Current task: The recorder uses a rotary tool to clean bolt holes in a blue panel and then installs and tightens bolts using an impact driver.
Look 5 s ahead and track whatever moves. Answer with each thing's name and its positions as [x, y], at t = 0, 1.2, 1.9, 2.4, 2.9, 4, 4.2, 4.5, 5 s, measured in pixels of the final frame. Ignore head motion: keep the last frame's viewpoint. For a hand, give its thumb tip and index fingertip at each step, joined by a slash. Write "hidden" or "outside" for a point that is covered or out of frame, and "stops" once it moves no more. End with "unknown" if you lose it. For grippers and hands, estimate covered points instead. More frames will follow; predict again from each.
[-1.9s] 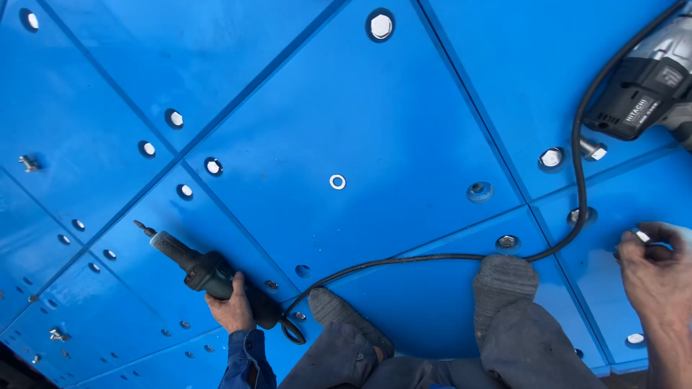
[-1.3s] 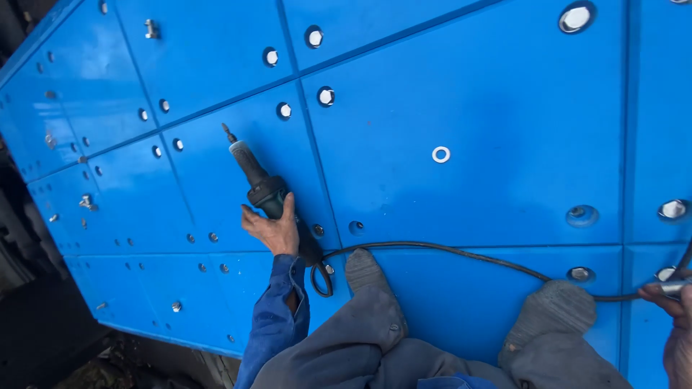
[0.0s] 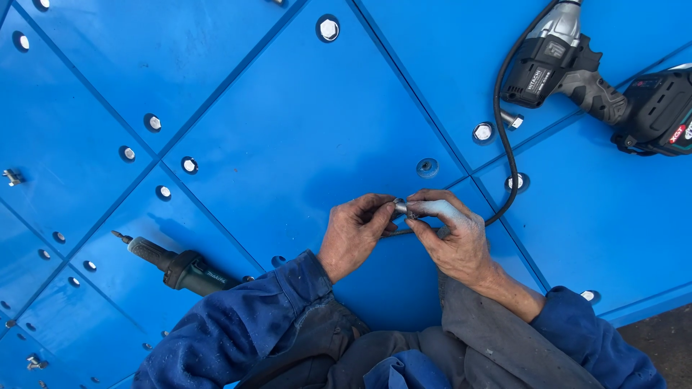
silver hex bolt: [402, 207] [441, 170] [454, 159] [455, 158] [447, 158] [442, 161] [448, 160] stops
left hand: [389, 208]/[395, 202] [305, 254]/[307, 243] [310, 253]/[302, 238] [314, 253]/[301, 240] [310, 251]/[302, 242] [312, 250]/[306, 246] stops
right hand: [409, 223]/[412, 208] [442, 185]/[435, 174] [453, 168]/[460, 153] [453, 165]/[464, 155] [451, 166]/[453, 152] [448, 172]/[445, 156] [451, 168]/[454, 155] [448, 167]/[465, 155] [448, 166]/[462, 152]

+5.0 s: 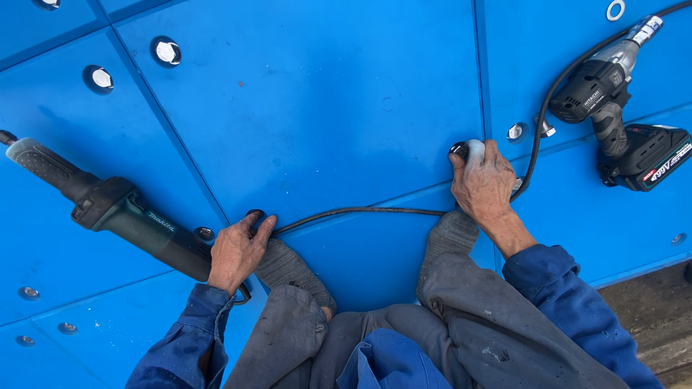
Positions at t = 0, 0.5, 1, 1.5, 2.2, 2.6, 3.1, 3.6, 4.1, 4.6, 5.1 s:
left hand: [274, 220]/[258, 214] [271, 218]/[257, 213] [272, 211]/[259, 212] [273, 214]/[256, 210] [270, 210]/[263, 209] [272, 211]/[259, 206] [269, 209]/[261, 206] [279, 213]/[261, 211] [274, 213]/[263, 211] [276, 215]/[262, 209] [265, 206]/[268, 208]
right hand: [452, 156]/[471, 146] [453, 157]/[470, 149] [453, 152]/[473, 154] [459, 162]/[471, 149] [457, 158]/[471, 149] [460, 156]/[479, 148] [457, 154]/[472, 143] [462, 168]/[476, 152] [460, 160]/[476, 153] stops

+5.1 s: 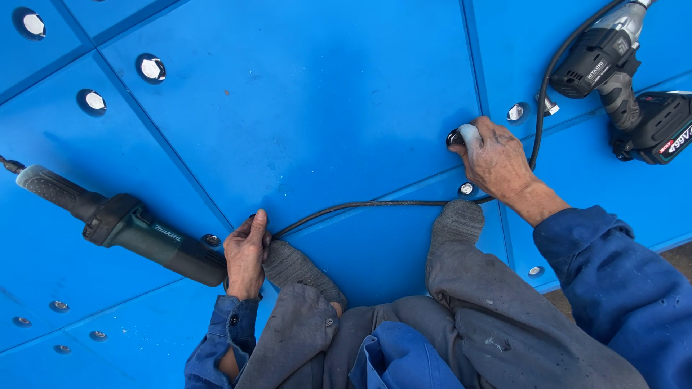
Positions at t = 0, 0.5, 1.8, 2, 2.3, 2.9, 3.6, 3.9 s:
silver hex bolt: [453, 138] [452, 136] [512, 131] [504, 137] [490, 145] [459, 164] [451, 139] [451, 139]
left hand: [263, 215]/[268, 216] [267, 215]/[262, 213] [252, 236]/[255, 232] [258, 235]/[259, 229] [257, 239]/[260, 230] [268, 238]/[261, 225] [206, 243]/[170, 256] [272, 230]/[248, 219]
right hand: [453, 149]/[463, 135] [442, 139]/[465, 142] [517, 157]/[526, 160] [521, 145]/[527, 154] [511, 148]/[518, 158] [462, 169]/[474, 158] [573, 127]/[616, 103] [587, 104]/[633, 41]

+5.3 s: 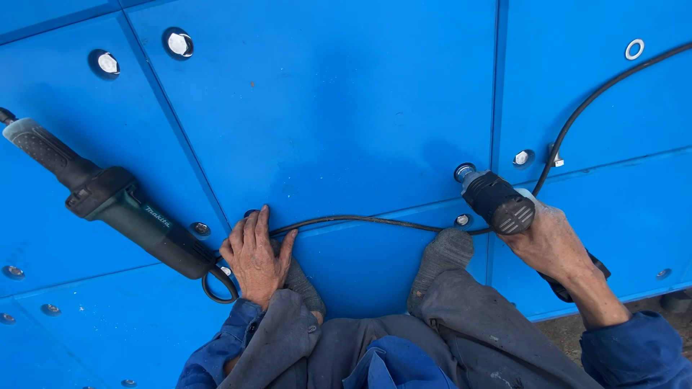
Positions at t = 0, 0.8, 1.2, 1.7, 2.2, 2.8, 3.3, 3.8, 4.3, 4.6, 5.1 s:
black Hitachi impact driver: [500, 203] [500, 207] [498, 205] [513, 205] [509, 208] [504, 204] [533, 223] [496, 211] [488, 216] [495, 216] [496, 215]
right hand: [502, 226]/[510, 223] [499, 230]/[507, 221] [483, 229]/[501, 215] [494, 229]/[523, 210] [486, 230]/[502, 229] [505, 226]/[512, 216] [514, 246]/[523, 243] [487, 236]/[486, 233] [488, 229]/[499, 217] [495, 234]/[505, 209] [492, 233]/[499, 210]

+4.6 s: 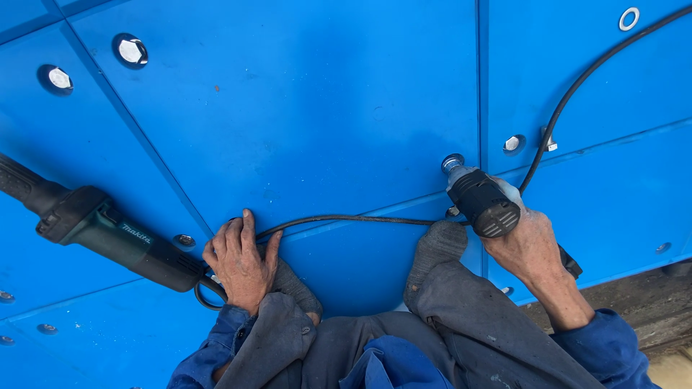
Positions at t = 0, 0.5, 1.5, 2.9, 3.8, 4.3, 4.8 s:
black Hitachi impact driver: [484, 204] [485, 204] [591, 175] [596, 164] [596, 164] [596, 164] [620, 184]
silver hex bolt: hidden hidden [489, 152] [520, 136] [497, 130] [548, 147] [548, 147]
left hand: [279, 236]/[246, 213] [275, 237]/[242, 214] [459, 166]/[453, 148] [440, 192]/[436, 130] [437, 191]/[435, 128] [437, 194]/[434, 129] [434, 178]/[433, 126]
right hand: [485, 223]/[495, 195] [480, 223]/[488, 198] [574, 195]/[633, 174] [465, 154]/[472, 140] [454, 150]/[471, 143] [511, 169]/[545, 146] [598, 198]/[653, 179]

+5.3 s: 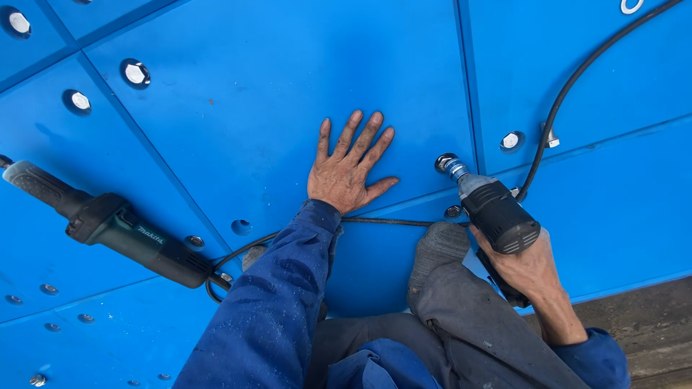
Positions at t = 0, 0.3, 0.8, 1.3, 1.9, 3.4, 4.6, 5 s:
black Hitachi impact driver: [501, 216] [486, 213] [489, 211] [487, 210] [489, 208] [601, 227] [585, 223] [568, 224]
silver hex bolt: [443, 163] hidden hidden hidden hidden [472, 150] [498, 149] [494, 148]
left hand: [399, 186]/[394, 133] [399, 187]/[394, 134] [402, 188]/[396, 135] [403, 189]/[399, 135] [401, 190]/[397, 137] [427, 164]/[425, 155] [425, 165]/[427, 155] [420, 166]/[428, 156]
right hand: [475, 236]/[487, 238] [484, 231]/[491, 216] [489, 230]/[493, 203] [488, 227]/[493, 206] [480, 229]/[490, 219] [553, 232]/[560, 211] [540, 231]/[540, 215] [523, 234]/[526, 220]

